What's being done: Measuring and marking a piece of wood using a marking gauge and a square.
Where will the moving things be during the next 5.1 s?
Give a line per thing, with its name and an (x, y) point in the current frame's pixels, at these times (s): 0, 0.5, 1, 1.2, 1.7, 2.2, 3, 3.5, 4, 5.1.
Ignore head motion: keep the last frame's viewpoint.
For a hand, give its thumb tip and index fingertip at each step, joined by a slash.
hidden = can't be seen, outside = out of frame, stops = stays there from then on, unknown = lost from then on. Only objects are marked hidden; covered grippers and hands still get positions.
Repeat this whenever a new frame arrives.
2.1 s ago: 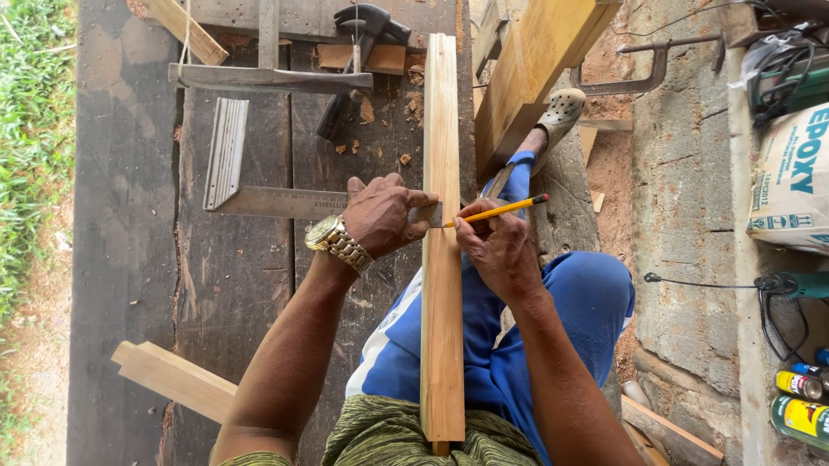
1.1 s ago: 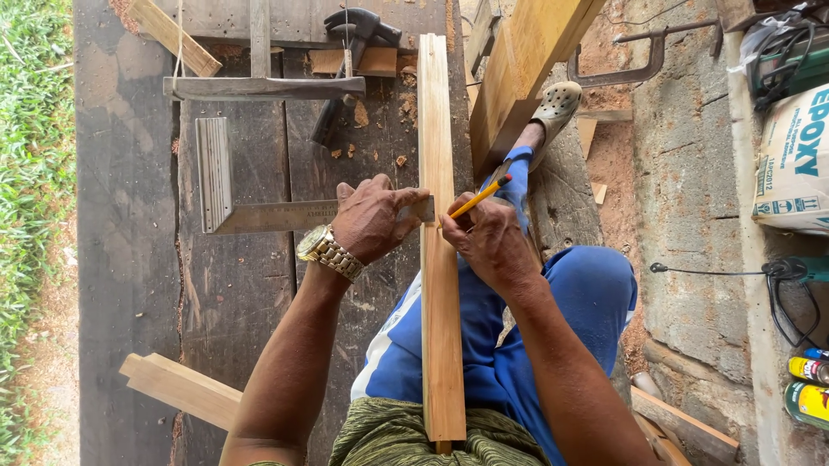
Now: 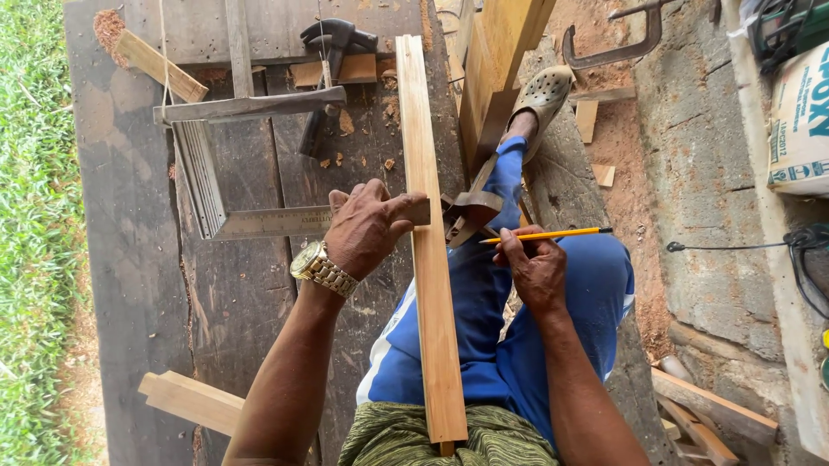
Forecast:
metal try square: (266, 223) (268, 221) (265, 219) (265, 221) (266, 222) (265, 222) (264, 221) (264, 234) (275, 301) (289, 299)
yellow pencil: (547, 234) (542, 237) (541, 237) (541, 238) (539, 237) (539, 238) (537, 238) (542, 245) (530, 288) (357, 258)
left hand: (414, 226)/(424, 198) (413, 228)/(428, 200) (414, 227)/(427, 199) (414, 227)/(426, 201) (413, 228)/(426, 201) (414, 229)/(425, 201) (412, 228)/(425, 202) (399, 221)/(409, 195) (367, 251)/(365, 225) (361, 248)/(379, 245)
right hand: (505, 232)/(503, 239) (501, 236)/(501, 241) (499, 237)/(500, 243) (500, 238)/(500, 243) (499, 237)/(499, 243) (498, 238)/(498, 243) (497, 239)/(497, 245) (501, 238)/(499, 236) (532, 271)/(522, 234) (501, 221)/(513, 181)

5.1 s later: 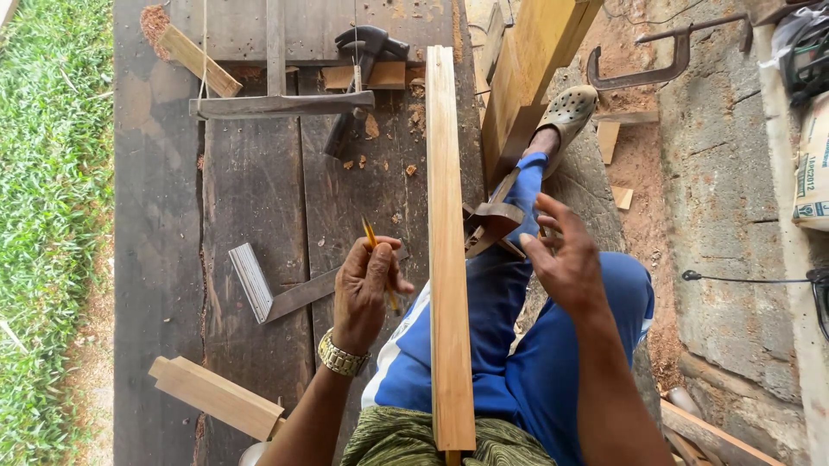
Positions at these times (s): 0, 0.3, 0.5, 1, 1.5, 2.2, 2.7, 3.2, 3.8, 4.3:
long pale wooden rail: (447, 250) (447, 250) (447, 250) (449, 252) (442, 259) (426, 259) (426, 244) (428, 240) stops
yellow pencil: (378, 259) (401, 268) (407, 271) (425, 250) (426, 258) (400, 263) (401, 256) (401, 254) (401, 257) (391, 246)
wooden marking gauge: (494, 224) (495, 222) (517, 216) (508, 258) (504, 261) (746, 32) outside outside outside outside
left hand: (383, 249)/(400, 248) (425, 277)/(423, 274) (435, 279)/(415, 259) (467, 270)/(420, 237) (456, 273)/(434, 238) (437, 272)/(413, 241) (435, 269)/(408, 242) (436, 269)/(410, 241) (434, 271)/(411, 239) (393, 254)/(401, 243)
right hand: (523, 234)/(538, 196) (500, 233)/(511, 199) (520, 235)/(540, 211) (513, 280)/(544, 247) (511, 286)/(532, 260) (714, 117)/(753, 65) outside outside outside outside

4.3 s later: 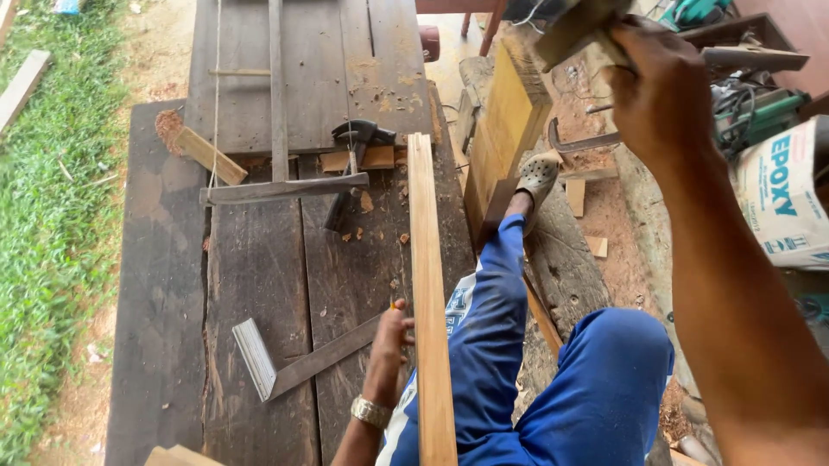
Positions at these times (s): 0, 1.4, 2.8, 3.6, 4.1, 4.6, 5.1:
long pale wooden rail: (429, 298) (432, 311) (444, 314) stops
yellow pencil: (394, 307) (349, 294) stops
wooden marking gauge: (579, 28) (471, 302) (489, 288) (501, 297) (497, 296) (478, 292) (478, 292)
left hand: (395, 314)/(400, 304) (432, 343)/(408, 310) (444, 336)/(424, 306) (443, 336)/(425, 306) (444, 337)/(424, 307) stops
right hand: (601, 70)/(608, 31) (502, 308)/(487, 286) (501, 278)/(492, 268) (511, 287)/(503, 280) (517, 284)/(504, 281) (486, 276)/(480, 276) (484, 276)/(482, 277)

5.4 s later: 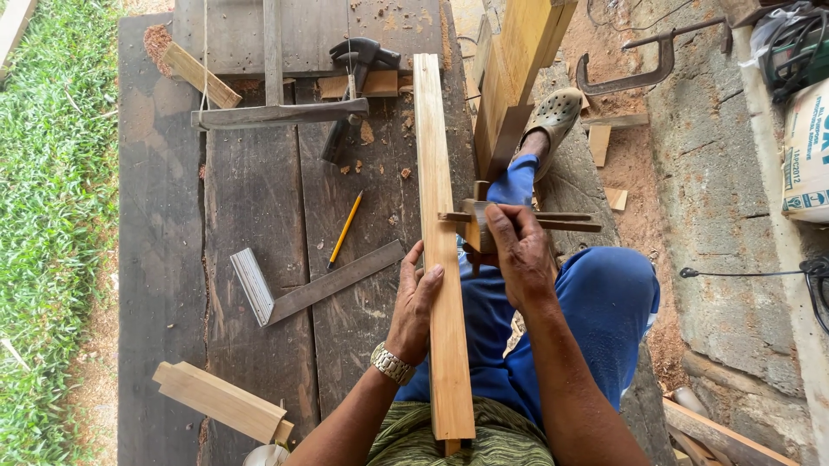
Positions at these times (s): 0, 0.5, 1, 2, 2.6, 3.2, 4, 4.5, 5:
wooden marking gauge: (482, 228) (495, 231) (483, 230) (475, 228) (485, 225) (497, 137) (457, 148) (459, 150) (473, 143)
left hand: (439, 267)/(419, 240) (437, 269)/(419, 241) (439, 269)/(419, 241) (440, 266)/(420, 240) (443, 252)/(420, 221) (445, 255)/(422, 225) stops
right hand: (493, 209)/(489, 211) (508, 214)/(502, 219) (504, 212)/(493, 214) (477, 213)/(478, 212) (504, 210)/(496, 208) (590, 126)/(513, 119) (527, 132)/(472, 129) (531, 132)/(472, 129) (551, 127)/(484, 120)

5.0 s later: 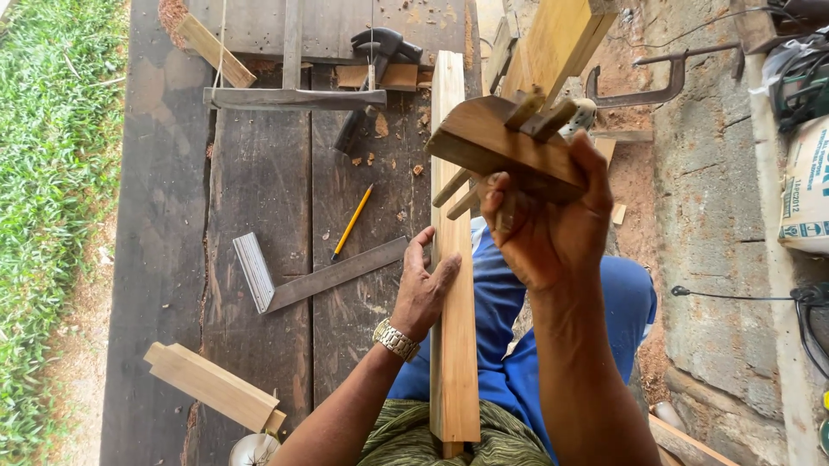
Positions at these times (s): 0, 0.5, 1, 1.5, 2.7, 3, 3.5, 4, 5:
long pale wooden rail: (453, 247) (451, 249) (451, 246) (456, 239) (469, 228) (466, 229) (453, 240) stops
wooden marking gauge: (506, 148) (490, 156) (512, 204) (496, 202) (502, 182) (499, 187) (495, 217) (516, 227) (516, 218)
left hand: (457, 255)/(432, 228) (454, 259)/(430, 231) (443, 269)/(430, 239) (445, 253)/(435, 231) (454, 228)/(446, 213) (452, 233)/(445, 217) (448, 266)/(429, 239) stops
right hand: (588, 139)/(520, 126) (564, 147)/(518, 126) (551, 205)/(532, 190) (498, 208)/(503, 184) (501, 201)/(510, 168) (499, 203)/(507, 171) (509, 218)/(504, 202) (524, 222)/(527, 218) (530, 215)/(530, 211)

